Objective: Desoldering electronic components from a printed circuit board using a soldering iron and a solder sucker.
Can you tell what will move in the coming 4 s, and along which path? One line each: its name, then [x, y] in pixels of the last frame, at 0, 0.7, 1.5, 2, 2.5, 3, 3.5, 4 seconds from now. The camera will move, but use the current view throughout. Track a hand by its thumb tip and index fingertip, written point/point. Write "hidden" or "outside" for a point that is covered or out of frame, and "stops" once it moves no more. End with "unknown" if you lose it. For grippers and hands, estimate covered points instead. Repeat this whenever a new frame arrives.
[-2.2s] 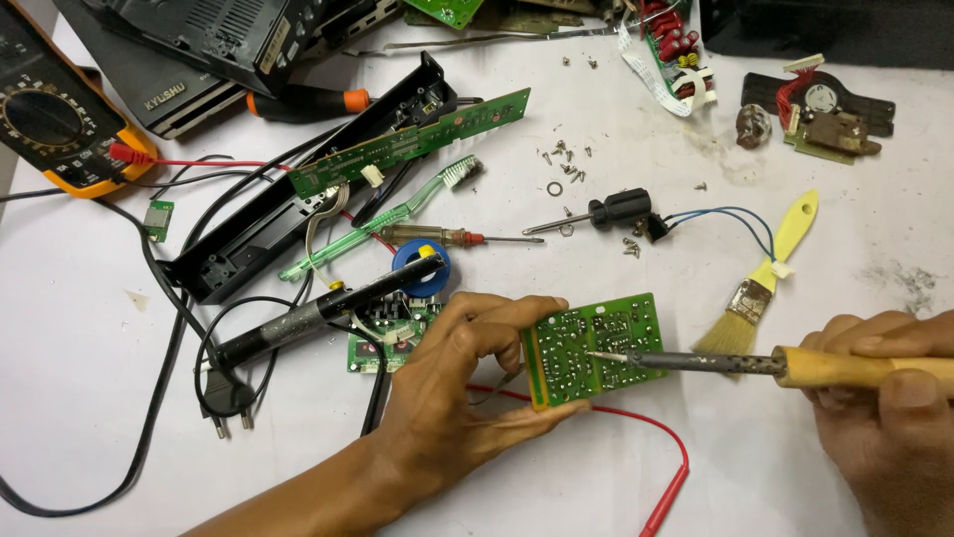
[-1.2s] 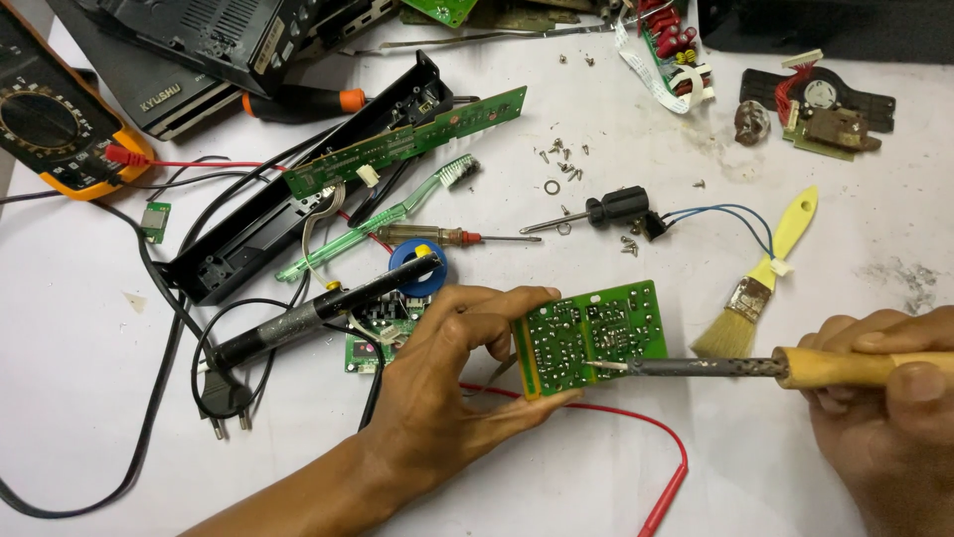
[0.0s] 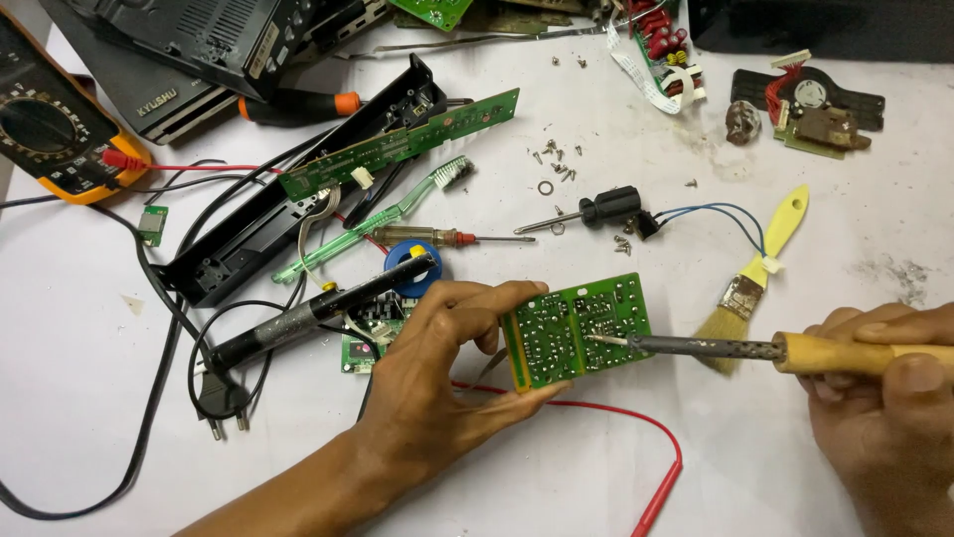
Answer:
left hand: [565, 373]/[512, 319] [565, 375]/[508, 329] [564, 374]/[513, 325] [564, 373]/[516, 319] [564, 373]/[519, 311] [565, 375]/[512, 313] [568, 376]/[503, 336] [566, 372]/[512, 336]
right hand: [913, 357]/[875, 342] [914, 354]/[875, 345] [931, 351]/[884, 344] [924, 367]/[878, 344] [918, 364]/[875, 344] [889, 336]/[864, 333] [891, 342]/[854, 334] [870, 332]/[847, 332]

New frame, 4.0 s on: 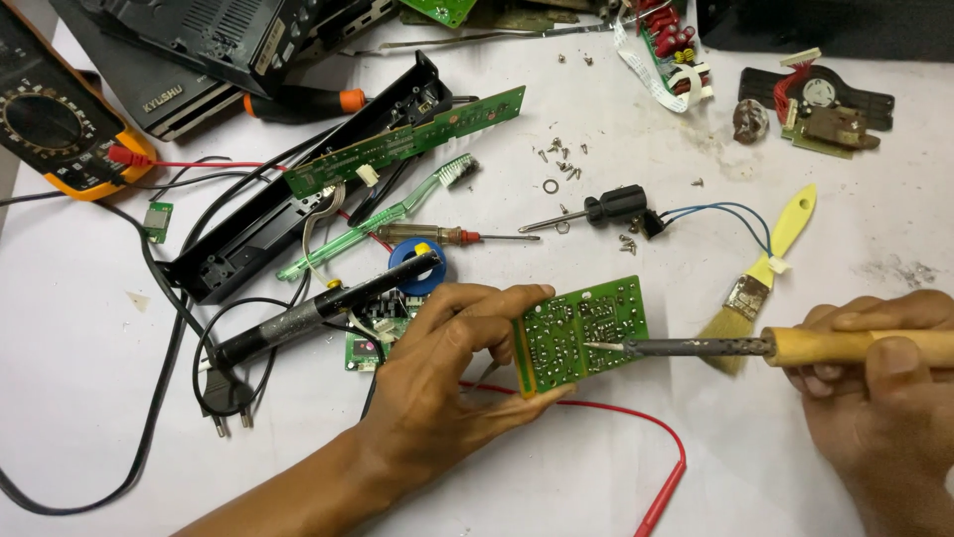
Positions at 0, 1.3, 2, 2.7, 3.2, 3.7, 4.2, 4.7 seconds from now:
soldering iron with wooden handle: [778, 346] [791, 350] [810, 360] [787, 366] [784, 381] [787, 375] [787, 373] [784, 360]
left hand: [570, 372]/[517, 336] [572, 377]/[528, 302] [569, 375]/[501, 338] [569, 373]/[500, 344] [573, 371]/[513, 332] [570, 368]/[516, 325] [569, 370]/[515, 326] [566, 370]/[514, 319]
right hand: [877, 334]/[854, 334] [924, 354]/[878, 338] [952, 389]/[905, 361] [930, 404]/[884, 367] [935, 439]/[891, 381] [859, 374]/[888, 371] [933, 415]/[887, 372] [916, 383]/[872, 356]

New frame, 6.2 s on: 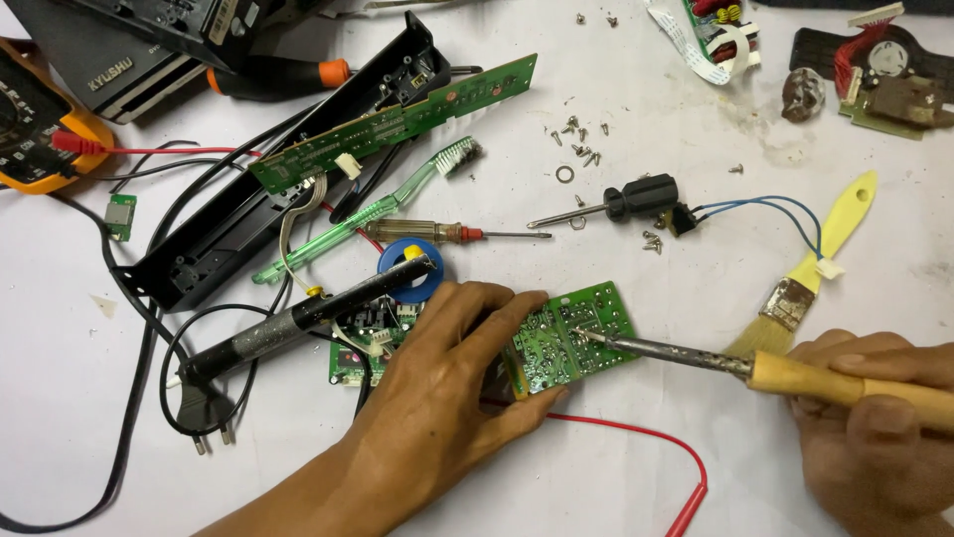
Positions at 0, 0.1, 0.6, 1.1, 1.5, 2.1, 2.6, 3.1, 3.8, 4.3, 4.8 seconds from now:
soldering iron with wooden handle: [763, 371] [762, 371] [762, 373] [825, 337] [809, 347] [764, 379] [754, 375] [750, 381] [751, 379] [759, 375] [756, 372]
right hand: [886, 406]/[851, 372] [883, 408]/[847, 371] [881, 409]/[851, 375] [953, 350]/[914, 345] [934, 348]/[906, 351] [885, 417]/[850, 373] [867, 413]/[847, 376] [864, 425]/[841, 385] [870, 411]/[843, 381] [881, 414]/[848, 374] [879, 401]/[844, 370]

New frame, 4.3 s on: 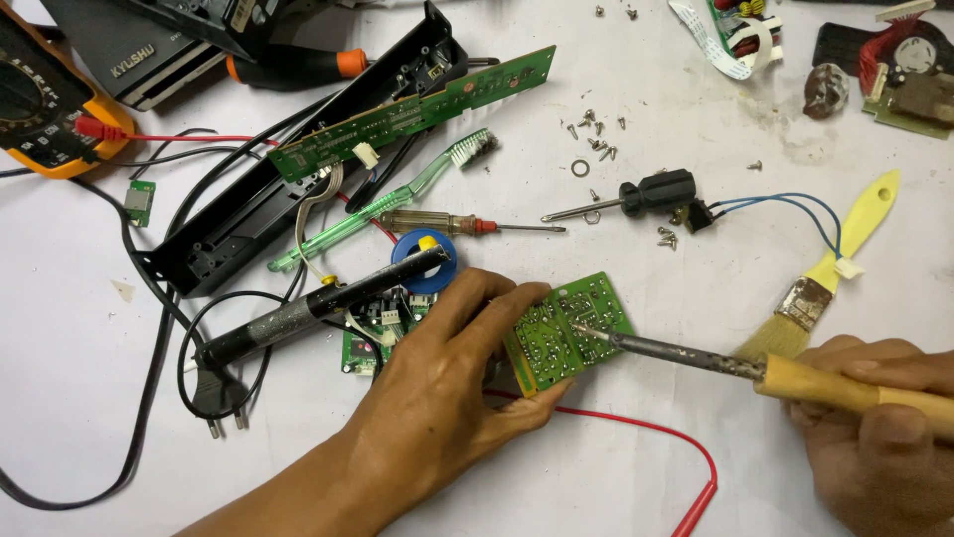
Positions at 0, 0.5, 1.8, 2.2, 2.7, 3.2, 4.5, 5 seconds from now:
soldering iron with wooden handle: [772, 376] [770, 373] [772, 371] [772, 372] [773, 373] [773, 377] [774, 395] [771, 402]
right hand: [898, 417]/[864, 376] [897, 404]/[861, 373] [896, 394]/[862, 368] [859, 371]/[842, 382] [833, 370]/[845, 384] [907, 416]/[865, 374] [867, 421]/[846, 393] [863, 429]/[842, 393]

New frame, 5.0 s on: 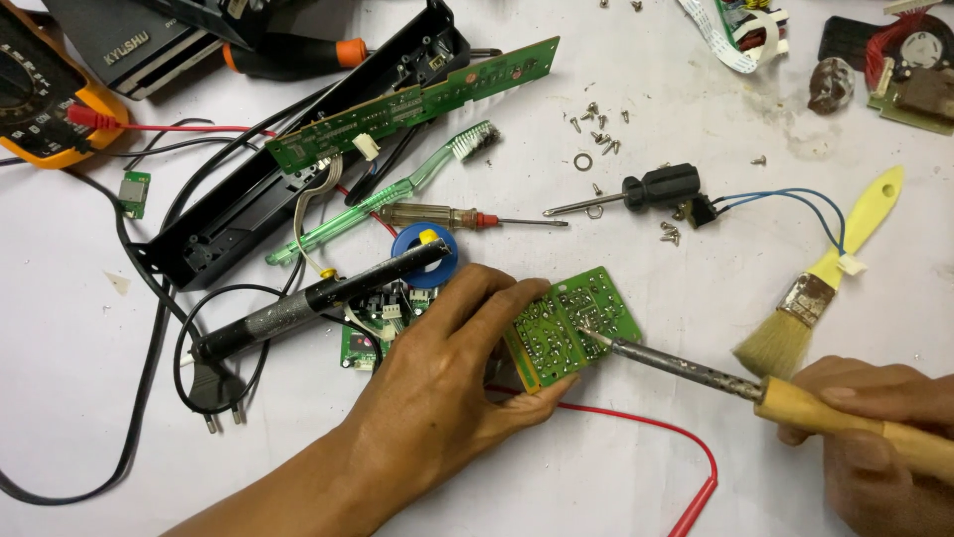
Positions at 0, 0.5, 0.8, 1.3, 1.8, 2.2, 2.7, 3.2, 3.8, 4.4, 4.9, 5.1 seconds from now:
soldering iron with wooden handle: [772, 398] [770, 400] [775, 399] [770, 397] [769, 395] [764, 398] [758, 380] [760, 385] [790, 391] [767, 382] [765, 382] [760, 385]
right hand: [864, 425]/[843, 389] [860, 436]/[834, 394] [871, 434]/[846, 391] [869, 424]/[830, 381] [860, 428]/[832, 389] [852, 444]/[826, 389] [839, 413]/[832, 382] [843, 418]/[829, 384] [898, 441]/[860, 391] [854, 415]/[829, 381] [851, 415]/[828, 377] [841, 418]/[827, 382]

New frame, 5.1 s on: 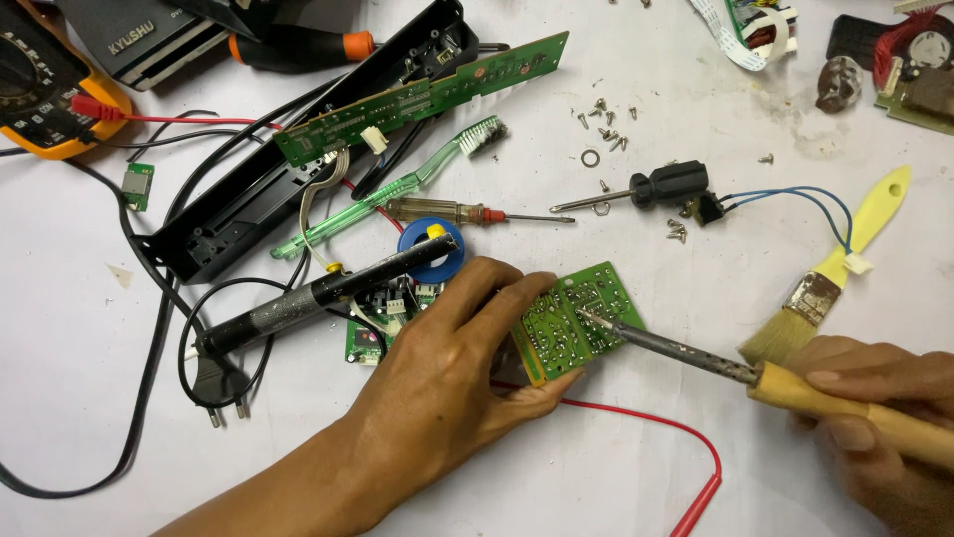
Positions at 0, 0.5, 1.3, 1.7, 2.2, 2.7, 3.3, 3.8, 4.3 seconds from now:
right hand: [846, 417]/[832, 380] [859, 422]/[833, 385] [853, 422]/[833, 383] [855, 426]/[834, 380] [861, 427]/[840, 385] [862, 425]/[839, 384] [861, 423]/[837, 380] [859, 427]/[836, 382] [866, 434]/[839, 382]

